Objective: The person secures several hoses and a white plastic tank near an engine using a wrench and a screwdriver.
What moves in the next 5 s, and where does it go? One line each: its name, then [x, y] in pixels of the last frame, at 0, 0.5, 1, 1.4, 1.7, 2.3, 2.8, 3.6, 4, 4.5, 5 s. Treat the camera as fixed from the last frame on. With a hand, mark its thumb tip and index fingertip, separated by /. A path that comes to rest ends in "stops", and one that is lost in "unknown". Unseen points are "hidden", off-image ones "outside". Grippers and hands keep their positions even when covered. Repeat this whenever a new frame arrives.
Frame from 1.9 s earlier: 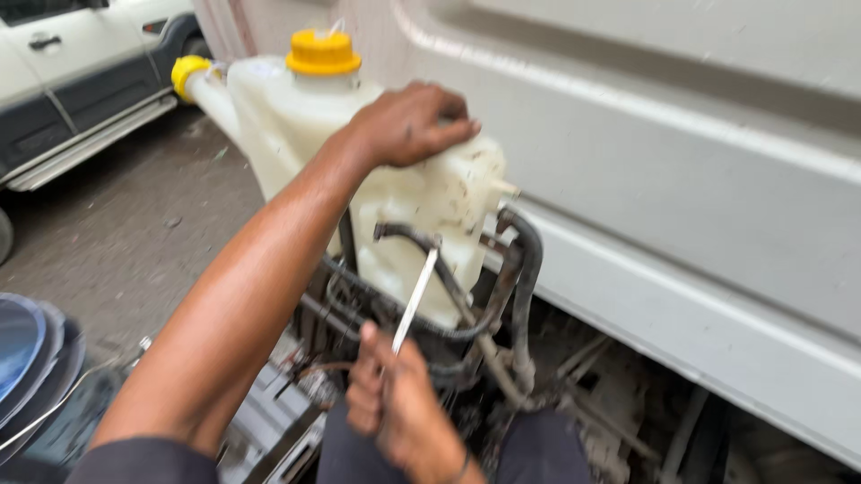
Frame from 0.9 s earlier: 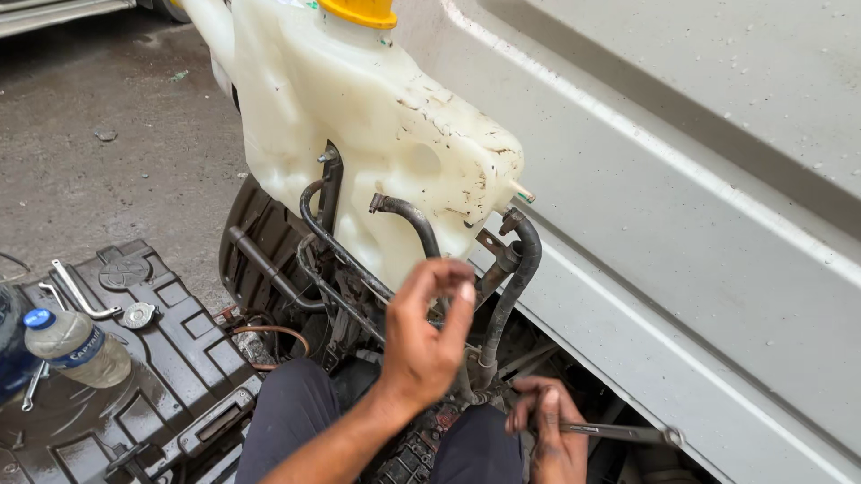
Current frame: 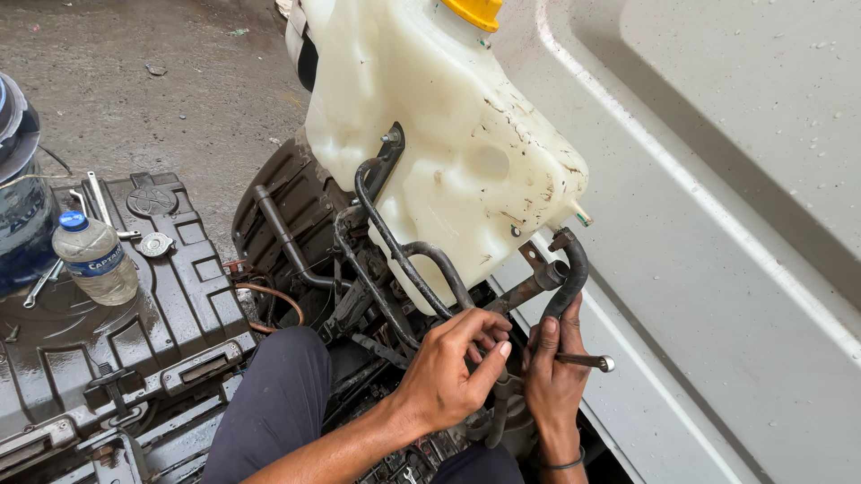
silver ring wrench: [565, 359] [559, 359] [612, 345] [603, 345] [606, 341] [577, 436] [554, 481] [571, 441] [539, 466] [530, 453] [514, 446]
thick black rubber hose: [560, 301] [548, 303] [544, 305] [540, 303] [545, 305] [557, 309] [557, 309] [557, 309] [570, 306] [568, 310] [585, 310]
thin curved grey-black hose: [461, 296] [449, 262] [448, 270] [443, 272] [445, 275] [461, 278] [461, 278] [461, 278] [477, 280] [461, 274] [471, 263]
left hand: [502, 351]/[502, 335] [501, 296]/[498, 276] [456, 297]/[454, 280] [438, 295]/[439, 278] [440, 287]/[439, 269] [456, 413]/[482, 390] outside outside [479, 361]/[492, 374] [482, 358]/[488, 341] [487, 353]/[492, 338]
right hand: [545, 319]/[573, 288] [539, 310]/[578, 270] [556, 289]/[596, 253] [558, 285]/[594, 250] [561, 288]/[593, 256] [579, 374]/[591, 350] [578, 448]/[577, 422] [587, 368]/[586, 339] [533, 384]/[539, 369] [518, 377]/[523, 366] [510, 379]/[522, 367]

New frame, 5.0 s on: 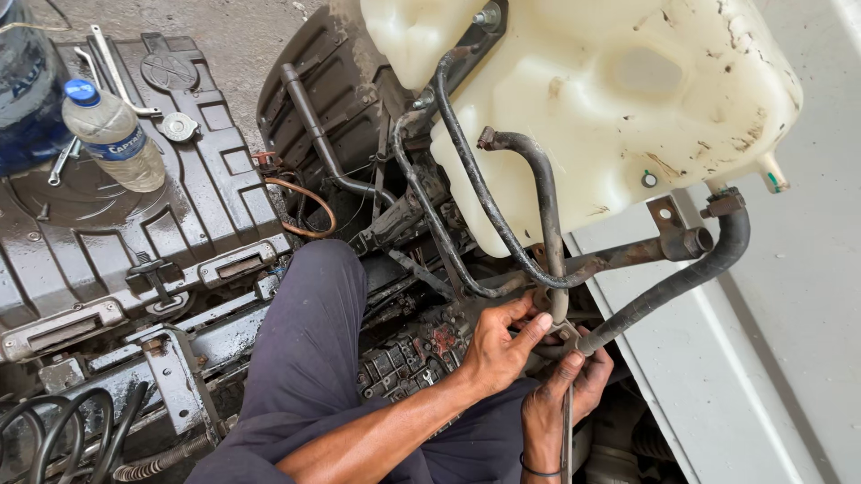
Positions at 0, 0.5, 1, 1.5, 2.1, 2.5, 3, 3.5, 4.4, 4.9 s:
silver ring wrench: [568, 423] [557, 412] [554, 403] [562, 440] [596, 325] [588, 438] [676, 423] [654, 374] [679, 297] [733, 304]
thin curved grey-black hose: [549, 212] [565, 210] [574, 199] [570, 201] [582, 193] [579, 192] [583, 204] stops
left hand: [549, 320]/[554, 301] [549, 319]/[557, 296] [551, 302]/[561, 283] [552, 311]/[546, 281] [550, 304]/[547, 281] [546, 298]/[544, 282] [538, 312]/[532, 278] [714, 228]/[833, 194] [720, 213]/[810, 204] [727, 209]/[799, 201]
right hand: [574, 353]/[582, 335] [572, 336]/[590, 336] [565, 340]/[577, 331] [594, 375]/[602, 353] [637, 250]/[631, 222] [642, 341]/[638, 314] [618, 380]/[579, 384] [669, 415]/[618, 372] [700, 319]/[642, 274] [677, 307]/[771, 289]

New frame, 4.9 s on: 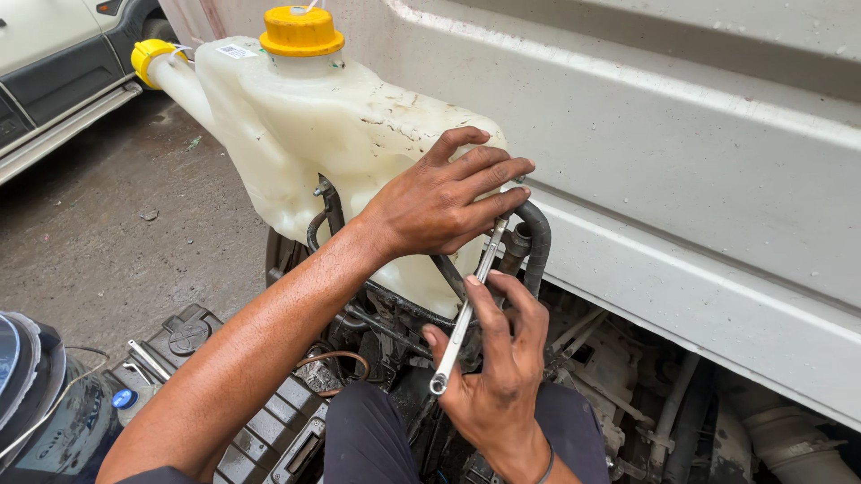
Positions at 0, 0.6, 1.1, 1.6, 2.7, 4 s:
silver ring wrench: [470, 304] [474, 299] [464, 303] [576, 266] [489, 308] [425, 285]
left hand: [493, 220]/[519, 193] [601, 205]/[520, 208] [591, 232]/[514, 215] [570, 238]/[534, 209] [579, 234]/[520, 208] [577, 239]/[527, 213]
right hand: [440, 326]/[482, 282] [418, 327]/[474, 273] [426, 341]/[473, 281] [667, 319]/[595, 265] [475, 311]/[488, 285] [384, 279]/[404, 260]

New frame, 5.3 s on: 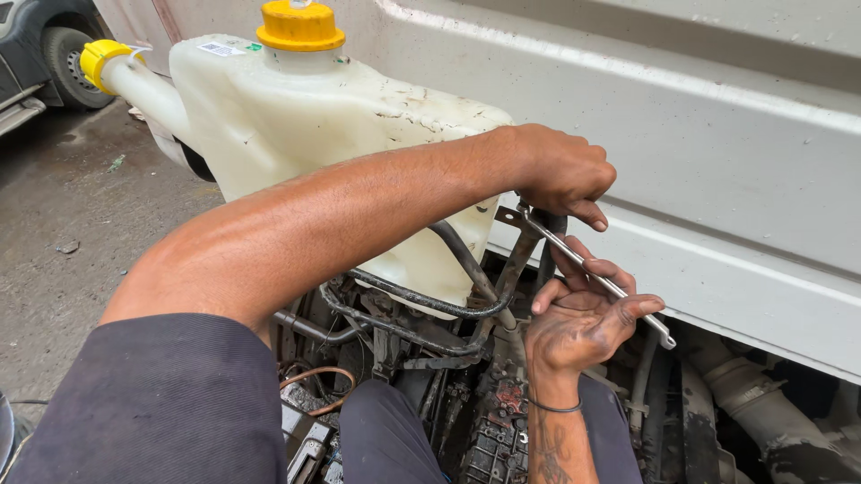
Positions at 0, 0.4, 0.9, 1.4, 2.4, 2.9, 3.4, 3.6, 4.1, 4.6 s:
silver ring wrench: [596, 273] [584, 308] [582, 301] [551, 297] [529, 297] [522, 295] [486, 361] [531, 353] [593, 329] [580, 288]
left hand: [604, 229]/[551, 204] [613, 214]/[552, 199] [615, 215]/[551, 202] [614, 216]/[548, 203] [613, 219]/[548, 204] [615, 222]/[550, 208] [618, 218]/[541, 207] [621, 204]/[541, 209] [627, 200]/[546, 206] [630, 200]/[550, 209]
right hand: [668, 306]/[603, 260] [595, 281]/[564, 297] [593, 318]/[568, 307] [530, 310]/[528, 302] [503, 304]/[502, 300] [466, 299]/[481, 280] [456, 367]/[484, 360] [536, 327]/[502, 347] [638, 293]/[596, 318] [581, 318]/[572, 293]

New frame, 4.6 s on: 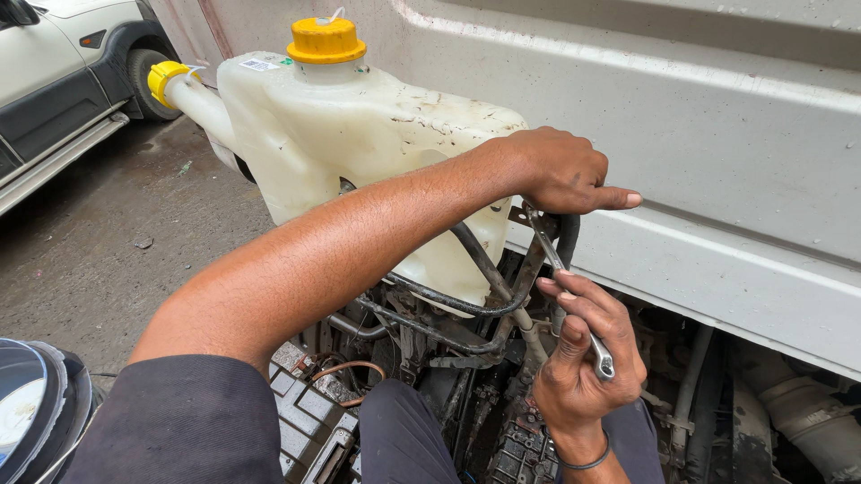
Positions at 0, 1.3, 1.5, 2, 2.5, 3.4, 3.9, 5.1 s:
silver ring wrench: [568, 286] [510, 305] [543, 319] [556, 295] [556, 298] [520, 298] [519, 297] [601, 274]
thick black rubber hose: [565, 253] [560, 258] [559, 267] [563, 261] [562, 261] [565, 269] [562, 271] [557, 260]
left hand: [637, 201]/[556, 211] [627, 201]/[553, 211] [627, 199]/[555, 210] [631, 197]/[558, 212] [628, 197]/[558, 211] [630, 199]/[557, 211] [626, 214]/[560, 206] [638, 182]/[554, 194]
right hand: [565, 316]/[563, 292] [506, 308]/[496, 306] [553, 309]/[531, 311] [549, 322]/[542, 309] [547, 323]/[541, 307] [474, 310]/[482, 292] [484, 328]/[510, 274] [666, 292]/[612, 274]

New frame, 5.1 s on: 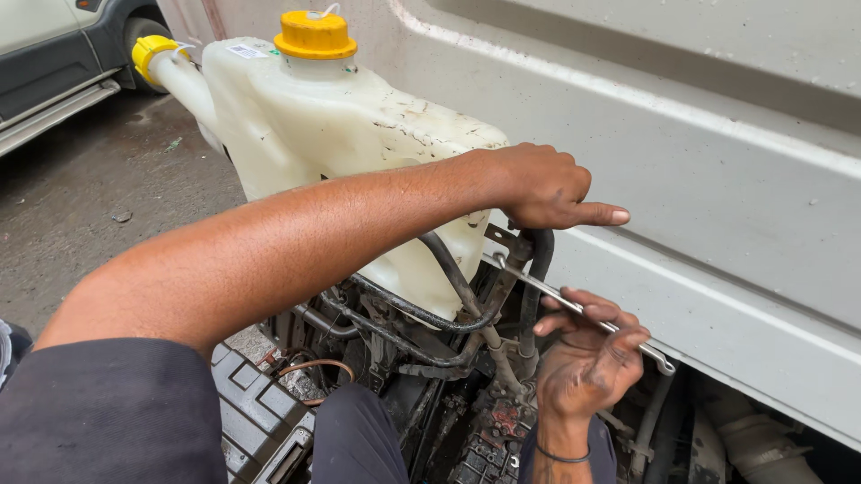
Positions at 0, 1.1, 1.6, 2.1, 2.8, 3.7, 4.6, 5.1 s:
silver ring wrench: [576, 308] [544, 280] [544, 271] [565, 281] [559, 284] [681, 358] [537, 389] [555, 325]
thick black rubber hose: [533, 289] [522, 302] [522, 298] [533, 306] [528, 299] [520, 278] stops
left hand: [622, 219]/[537, 220] [517, 166]/[483, 168] [513, 155]/[475, 158] [506, 158]/[472, 167] [504, 161]/[474, 158] [550, 202]/[567, 190] [579, 278]/[538, 247] [497, 118]/[481, 115]
right hand: [639, 335]/[587, 309] [529, 237]/[542, 232] [527, 239]/[537, 227] [530, 251]/[540, 235] [531, 246]/[538, 230] [780, 358]/[675, 319] [544, 388]/[517, 372] [564, 314]/[545, 321]

